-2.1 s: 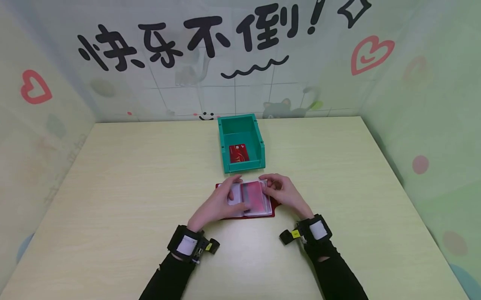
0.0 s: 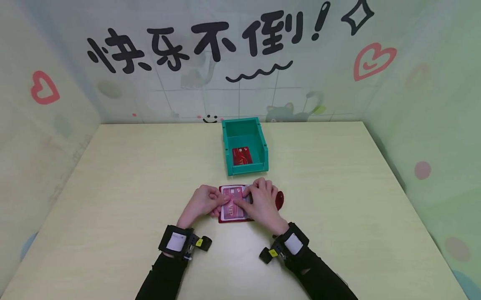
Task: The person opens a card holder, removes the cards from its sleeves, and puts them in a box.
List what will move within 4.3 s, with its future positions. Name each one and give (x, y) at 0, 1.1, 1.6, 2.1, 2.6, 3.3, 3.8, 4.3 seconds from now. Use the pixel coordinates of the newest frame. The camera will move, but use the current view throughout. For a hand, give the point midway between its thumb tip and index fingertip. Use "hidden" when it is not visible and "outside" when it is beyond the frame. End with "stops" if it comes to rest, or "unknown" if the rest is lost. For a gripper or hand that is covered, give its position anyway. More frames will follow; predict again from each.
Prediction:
red VIP card: (233, 203) (238, 202) (245, 202) (254, 196) (254, 170) (243, 150) (240, 154) (239, 156)
right hand: (237, 198) (242, 196) (248, 194) (253, 187) (254, 162) (242, 140) (239, 152) (238, 155)

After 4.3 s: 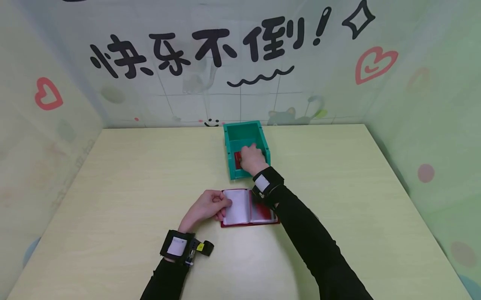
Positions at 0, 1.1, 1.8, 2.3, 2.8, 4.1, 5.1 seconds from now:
red VIP card: (262, 208) (262, 208) (262, 208) (262, 205) (261, 205) (237, 205) (234, 207)
left hand: (227, 203) (226, 196) (250, 196) (252, 196) (248, 192) (232, 194) (226, 202)
right hand: (239, 158) (256, 190) (259, 192) (257, 191) (257, 189) (240, 198) (238, 202)

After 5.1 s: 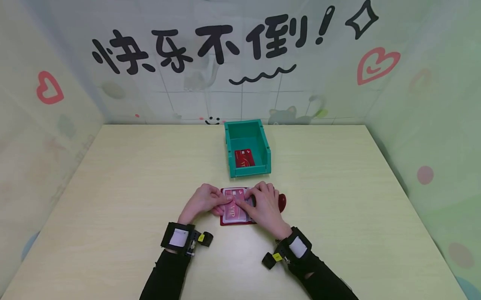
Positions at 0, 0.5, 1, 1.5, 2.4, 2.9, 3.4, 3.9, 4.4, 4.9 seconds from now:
red VIP card: (234, 205) (236, 205) (238, 205) (243, 204) (257, 188) (254, 155) (248, 152) (242, 159) (240, 160) (245, 160)
right hand: (238, 200) (239, 200) (243, 199) (249, 198) (259, 180) (254, 147) (246, 143) (243, 155) (242, 158) (237, 160)

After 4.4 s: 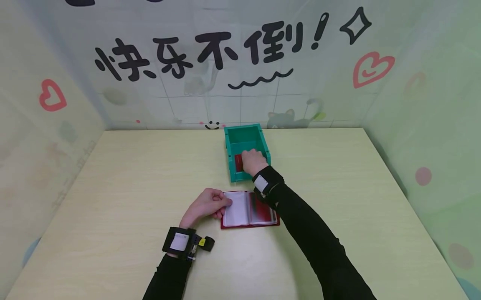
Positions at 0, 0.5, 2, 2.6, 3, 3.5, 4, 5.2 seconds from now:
red VIP card: (262, 209) (262, 209) (262, 209) (260, 203) (250, 203) (242, 206) (240, 209) (242, 206)
left hand: (227, 202) (225, 197) (245, 194) (241, 192) (245, 194) (236, 199) (230, 205) (230, 203)
right hand: (242, 161) (237, 162) (257, 193) (263, 187) (249, 195) (245, 199) stops

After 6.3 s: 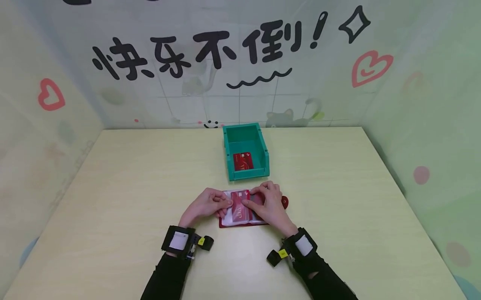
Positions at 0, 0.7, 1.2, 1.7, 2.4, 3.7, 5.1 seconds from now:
red VIP card: (240, 207) (248, 206) (259, 197) (255, 167) (245, 156) (240, 162) (243, 163)
left hand: (228, 202) (228, 203) (229, 203) (229, 202) (229, 206) (227, 203) (238, 196)
right hand: (244, 196) (251, 202) (260, 192) (256, 166) (244, 153) (241, 157) (254, 195)

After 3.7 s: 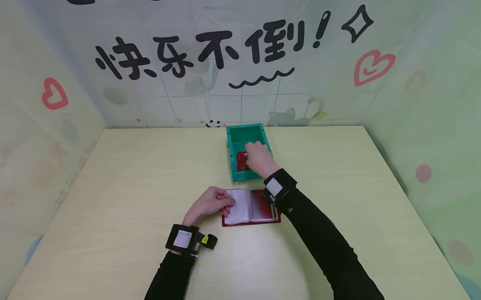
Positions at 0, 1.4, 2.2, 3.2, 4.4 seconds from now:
red VIP card: (263, 206) (263, 206) (262, 206) (261, 204) (239, 207)
left hand: (231, 202) (242, 195) (246, 194) (245, 193) (230, 204)
right hand: (244, 156) (257, 194) (256, 193) (260, 190) (243, 200)

